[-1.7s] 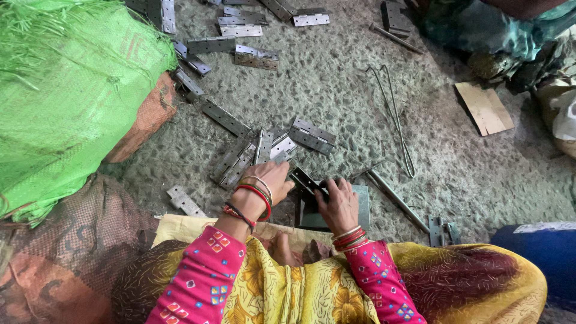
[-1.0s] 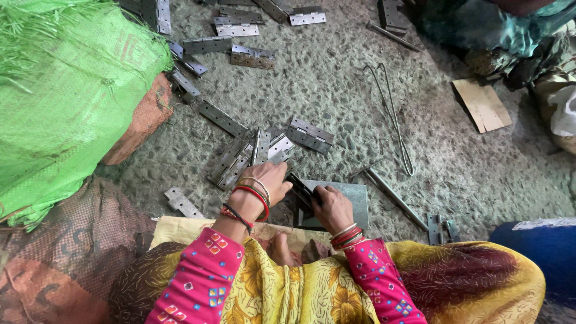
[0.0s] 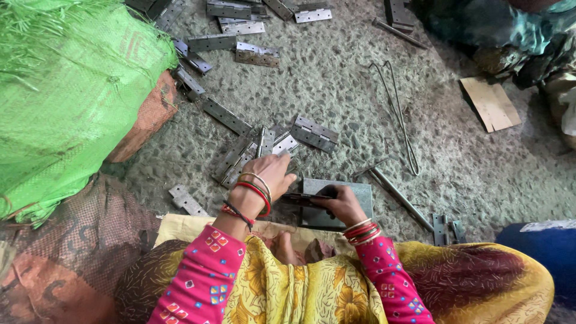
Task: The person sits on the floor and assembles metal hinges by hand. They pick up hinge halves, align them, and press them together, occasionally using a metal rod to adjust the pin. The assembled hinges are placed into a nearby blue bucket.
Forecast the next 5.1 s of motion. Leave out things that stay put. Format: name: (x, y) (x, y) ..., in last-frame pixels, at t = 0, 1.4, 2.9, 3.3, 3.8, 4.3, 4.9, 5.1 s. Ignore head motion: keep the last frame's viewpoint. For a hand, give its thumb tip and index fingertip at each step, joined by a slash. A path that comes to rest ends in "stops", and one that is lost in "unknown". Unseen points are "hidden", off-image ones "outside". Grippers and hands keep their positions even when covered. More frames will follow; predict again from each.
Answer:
left hand: (293, 175)/(281, 166) (295, 171)/(283, 164) (295, 168)/(283, 160) (295, 170)/(283, 162) (296, 168)/(283, 161) (296, 168)/(286, 159) (296, 163)/(282, 156) (295, 159)/(283, 152)

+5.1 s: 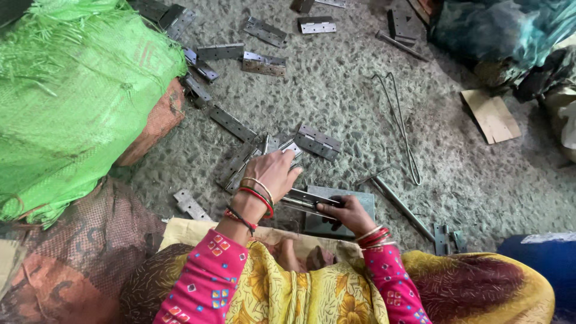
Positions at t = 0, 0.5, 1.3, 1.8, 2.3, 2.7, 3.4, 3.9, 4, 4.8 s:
dark steel butt hinge: (311, 202) (309, 208) (312, 202) (309, 206) (310, 205) (317, 194) (328, 183) (324, 174) (322, 173) (319, 175)
left hand: (301, 168)/(289, 161) (301, 170)/(289, 164) (300, 166)/(288, 161) (301, 171)/(291, 161) (302, 172)/(289, 167) (301, 173)/(289, 168) (302, 175)/(290, 169) (302, 177)/(290, 171) (302, 179)/(290, 172) (302, 183)/(291, 173)
right hand: (320, 208)/(322, 212) (319, 208)/(324, 210) (322, 206)/(320, 209) (324, 208)/(330, 212) (322, 204)/(326, 205) (335, 190)/(334, 190) (328, 191)/(330, 183) (325, 188)/(327, 181) stops

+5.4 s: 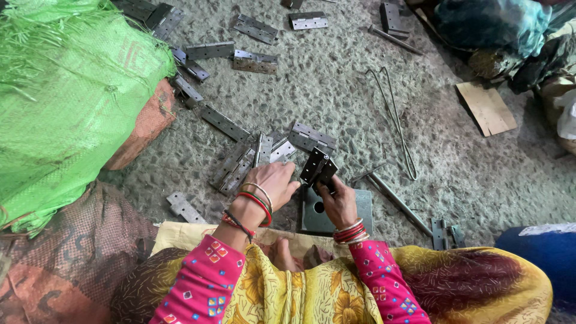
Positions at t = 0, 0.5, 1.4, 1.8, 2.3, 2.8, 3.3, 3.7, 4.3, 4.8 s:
dark steel butt hinge: (319, 169) (315, 172) (321, 169) (323, 171) (324, 169) (329, 174) (324, 175) (344, 177) hidden hidden
left hand: (297, 183)/(285, 175) (297, 184)/(285, 176) (299, 184)/(287, 175) (302, 191)/(290, 179) (299, 189)/(287, 178) (300, 190)/(287, 179) (298, 191)/(286, 179) (291, 189)/(283, 172) (280, 189)/(270, 173) (276, 173)/(263, 162)
right hand: (321, 184)/(321, 176) (318, 186)/(319, 179) (327, 182)/(330, 186) (327, 180)/(328, 182) (324, 184)/(326, 180) (328, 187)/(333, 186) (324, 188)/(324, 188) (346, 187)/(341, 187) outside (303, 190)/(309, 178)

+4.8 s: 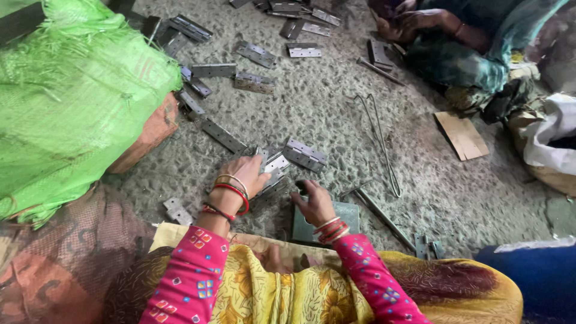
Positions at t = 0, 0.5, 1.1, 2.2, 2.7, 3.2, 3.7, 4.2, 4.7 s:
dark steel butt hinge: (260, 159) (272, 171) (285, 184) (314, 198) (315, 198) (315, 197) (314, 197) (318, 195) (322, 192)
left hand: (268, 175)/(257, 165) (269, 177)/(260, 170) (271, 185)/(260, 173) (273, 188)/(262, 177) (273, 189)/(262, 178) (274, 190)/(264, 177) (273, 191)/(263, 179) (277, 191)/(267, 180) (275, 192)/(268, 178)
right hand: (293, 194)/(298, 184) (256, 181)/(268, 167) (294, 182)/(297, 183) (321, 193)/(329, 181) (322, 193)/(330, 181) (320, 194)/(328, 182) (321, 190)/(329, 182) (326, 188)/(335, 181) (331, 187)/(339, 181)

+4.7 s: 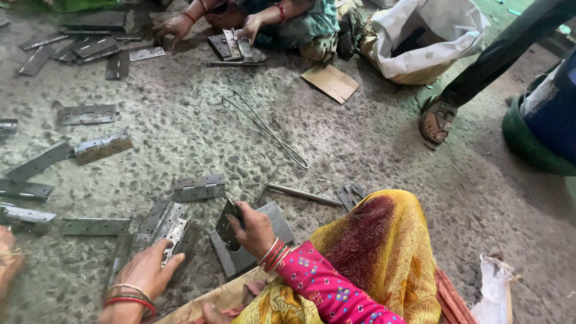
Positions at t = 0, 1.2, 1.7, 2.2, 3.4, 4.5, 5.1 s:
dark steel butt hinge: (229, 222) (229, 224) (229, 223) (227, 224) (244, 218) hidden hidden
blue plastic bucket: (553, 112) (553, 112) (553, 112) (553, 112) (553, 112) (461, 108) (402, 107)
left hand: (180, 254)/(167, 243) (182, 258)/(168, 247) (182, 258)/(168, 247) (182, 259)/(167, 248) (161, 264)/(148, 253) (162, 259)/(149, 248) (168, 260)/(156, 249)
right hand: (229, 217)/(234, 206) (230, 216)/(234, 206) (229, 216)/(234, 206) (227, 218)/(233, 206) (248, 203)/(253, 195) (449, 112)/(466, 129) (442, 57)/(444, 83)

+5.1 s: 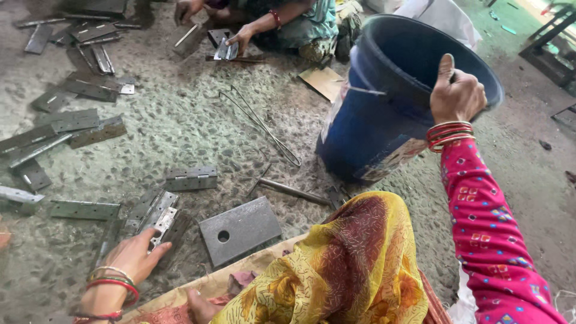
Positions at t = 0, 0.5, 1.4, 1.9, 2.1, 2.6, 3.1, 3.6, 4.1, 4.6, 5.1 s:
dark steel butt hinge: (178, 230) (178, 230) (178, 230) (180, 237) (181, 240) (214, 197) (220, 217) (219, 217) (224, 206) (401, 90) hidden
blue plastic bucket: (402, 101) (374, 94) (273, 175) stops
left hand: (166, 245)/(155, 234) (164, 242)/(150, 235) (154, 240)/(138, 235) (152, 234)/(137, 230) (153, 233)/(138, 231) (152, 232)/(136, 229) (158, 235)/(142, 232) (159, 237)/(144, 235) (160, 240)/(147, 232) (156, 242)/(143, 235) (155, 245)/(139, 239)
right hand: (444, 55)/(445, 82) (353, 97)/(383, 98) (235, 175)/(241, 162) (170, 242)/(160, 230) (172, 241)/(171, 235) (215, 207)/(220, 208) (206, 229)/(207, 222) (207, 230)/(218, 227) (225, 204)/(226, 199) (343, 111)/(326, 107) (200, 195)/(204, 179)

